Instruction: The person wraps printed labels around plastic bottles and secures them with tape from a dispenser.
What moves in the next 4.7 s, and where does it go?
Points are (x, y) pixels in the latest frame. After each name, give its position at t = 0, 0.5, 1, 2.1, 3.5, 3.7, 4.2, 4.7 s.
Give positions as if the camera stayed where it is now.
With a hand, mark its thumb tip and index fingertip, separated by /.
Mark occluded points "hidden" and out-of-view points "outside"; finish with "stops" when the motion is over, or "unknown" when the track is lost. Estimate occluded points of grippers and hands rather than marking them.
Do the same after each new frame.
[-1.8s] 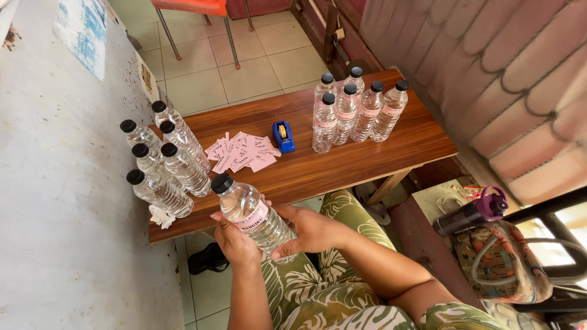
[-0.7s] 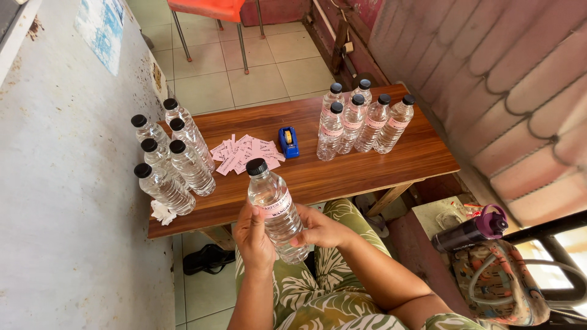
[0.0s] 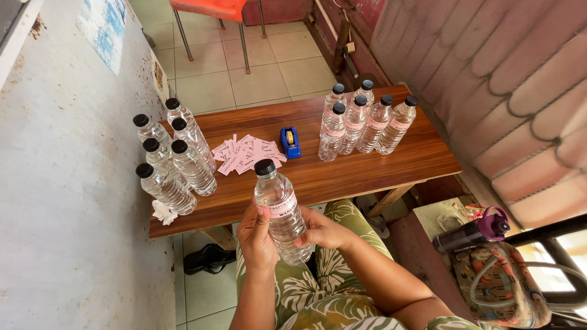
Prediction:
clear water bottle with black cap and pink label: (282, 213) (286, 212) (281, 209) (348, 169) (374, 148) (373, 148) (371, 146) (369, 142)
left hand: (263, 208)/(271, 195) (256, 206)/(268, 192) (252, 206)/(274, 193) (356, 189)/(337, 163) (375, 164)/(364, 143) (375, 167)/(363, 143) (369, 167)/(361, 142) (369, 163)/(358, 140)
right hand: (296, 242)/(278, 224) (302, 238)/(281, 220) (290, 238)/(279, 212) (345, 191)/(352, 164) (367, 165)/(376, 148) (367, 166)/(376, 148) (364, 166)/(380, 148) (363, 164)/(377, 152)

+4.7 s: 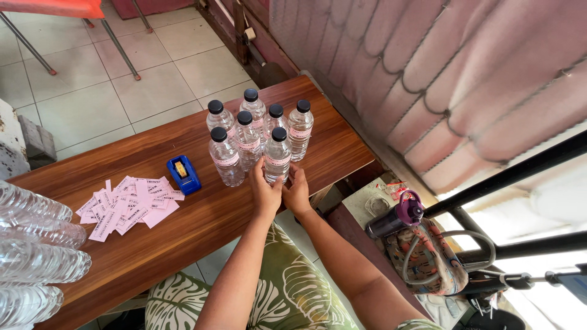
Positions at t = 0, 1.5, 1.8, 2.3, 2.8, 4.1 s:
clear water bottle with black cap and pink label: (277, 156) (276, 156) (276, 158) (279, 162) (278, 166) (271, 169)
left hand: (281, 180)/(262, 158) (283, 179)/(266, 163) (282, 179)/(265, 164) (285, 186)/(264, 167) (185, 224)/(177, 218) (165, 242)/(157, 241)
right hand: (276, 181)/(288, 163) (274, 180)/(287, 163) (274, 181)/(287, 164) (272, 184)/(290, 166) (271, 186)/(291, 168) (215, 238)/(217, 220)

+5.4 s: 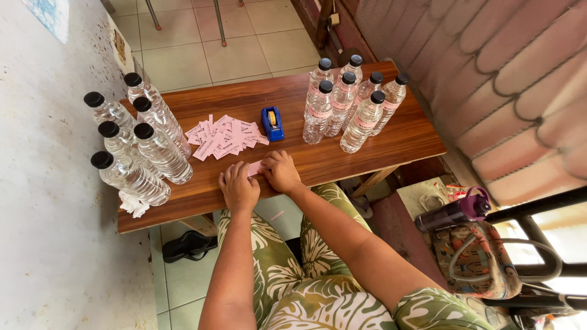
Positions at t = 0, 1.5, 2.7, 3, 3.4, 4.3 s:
pink printed paper label: (255, 169) (248, 166) (261, 160) (260, 158) (264, 151) (262, 152)
left hand: (249, 179)/(247, 165) (239, 173)/(241, 172) (235, 159)/(234, 155) (240, 147)/(237, 137) (246, 141)/(239, 135) (239, 122)/(237, 118)
right hand: (261, 171)/(262, 164) (261, 160)/(257, 152) (269, 158)/(270, 148) (271, 156)/(272, 146) (274, 152)/(282, 140) (276, 155)/(281, 143)

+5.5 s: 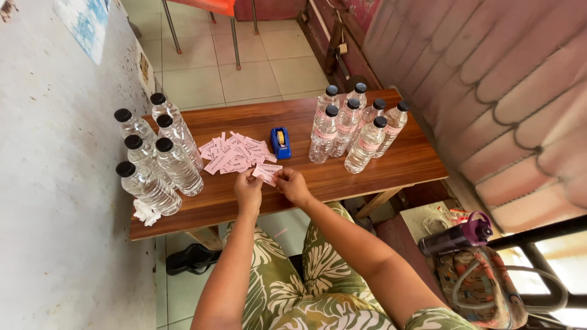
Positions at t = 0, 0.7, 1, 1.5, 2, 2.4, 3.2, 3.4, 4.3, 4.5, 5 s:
pink printed paper label: (270, 169) (270, 169) (270, 169) (270, 169) (270, 169) (258, 167) (260, 164) (260, 164) hidden hidden hidden
pink printed paper label: (264, 177) (263, 185) (262, 183) (264, 183) (264, 183) (259, 184) (259, 180) (260, 181) (271, 164) stops
left hand: (262, 176)/(255, 170) (256, 191)/(251, 178) (257, 190)/(251, 176) (257, 194)/(256, 188) (256, 197)/(257, 187) (256, 198)/(256, 188) (257, 197)/(255, 185) (257, 198)/(257, 186) (264, 174)/(263, 164) (271, 160)/(272, 150) (282, 153)/(282, 146)
right hand: (272, 179)/(272, 177) (274, 179)/(275, 175) (271, 187)/(271, 184) (271, 190)/(272, 186) (272, 188)/(274, 179) (263, 182)/(263, 174) (266, 192)/(266, 182) (267, 193)/(268, 184) (286, 151)/(292, 142) (287, 147)/(291, 143) (286, 143)/(288, 144)

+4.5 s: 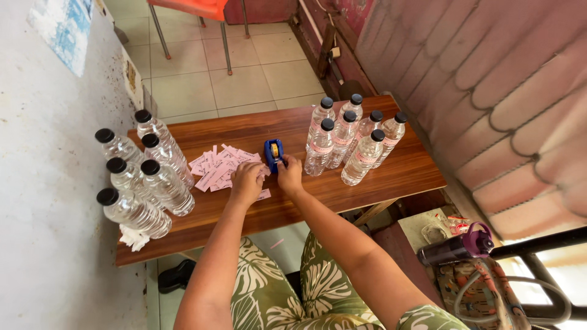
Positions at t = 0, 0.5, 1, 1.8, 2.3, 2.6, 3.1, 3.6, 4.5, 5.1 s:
strip of clear adhesive tape: hidden hidden hidden (283, 167) (285, 176) (285, 179) (284, 184) (280, 186) (282, 190) (276, 188)
left hand: (263, 176)/(265, 165) (275, 167)/(275, 160) (278, 166)/(276, 162) (277, 166)/(276, 161) (275, 166)/(275, 162) (275, 167)/(274, 162) (270, 166)/(272, 161) (277, 163)/(277, 165) (271, 169)/(272, 169) (262, 172)/(259, 170)
right hand: (280, 162)/(284, 156) (279, 157)/(280, 158) (278, 155)/(280, 157) (284, 165)/(284, 168) (288, 181)/(288, 184) (286, 189)/(286, 193) (288, 197)/(287, 201) (284, 199)/(284, 202) stops

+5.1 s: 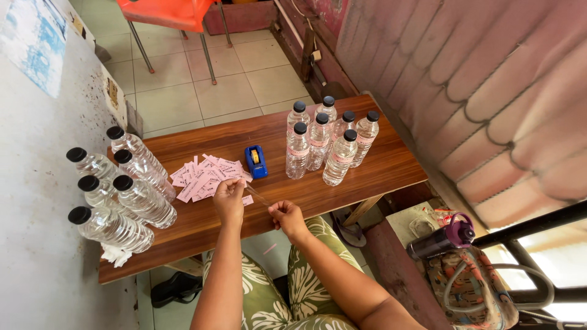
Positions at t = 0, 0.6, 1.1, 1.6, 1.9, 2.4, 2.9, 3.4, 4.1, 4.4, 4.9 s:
strip of clear adhesive tape: (258, 195) (248, 213) (250, 214) (245, 209) (241, 196) (241, 190) (242, 188) (241, 194) (241, 198) stops
left hand: (242, 181)/(239, 179) (226, 198)/(219, 199) (225, 200)/(210, 198) (218, 200)/(213, 198) (214, 196)/(210, 197) (214, 192)/(209, 194) (218, 193)/(205, 190) (221, 199)/(218, 199) (222, 200)/(224, 203) (226, 203)/(224, 205) (227, 208)/(225, 208)
right hand: (269, 208)/(270, 209) (263, 223)/(264, 219) (264, 224)/(265, 219) (267, 212)/(268, 207) (264, 197)/(265, 194) (264, 186)/(265, 182) (265, 184)/(266, 180) (262, 190)/(264, 189) stops

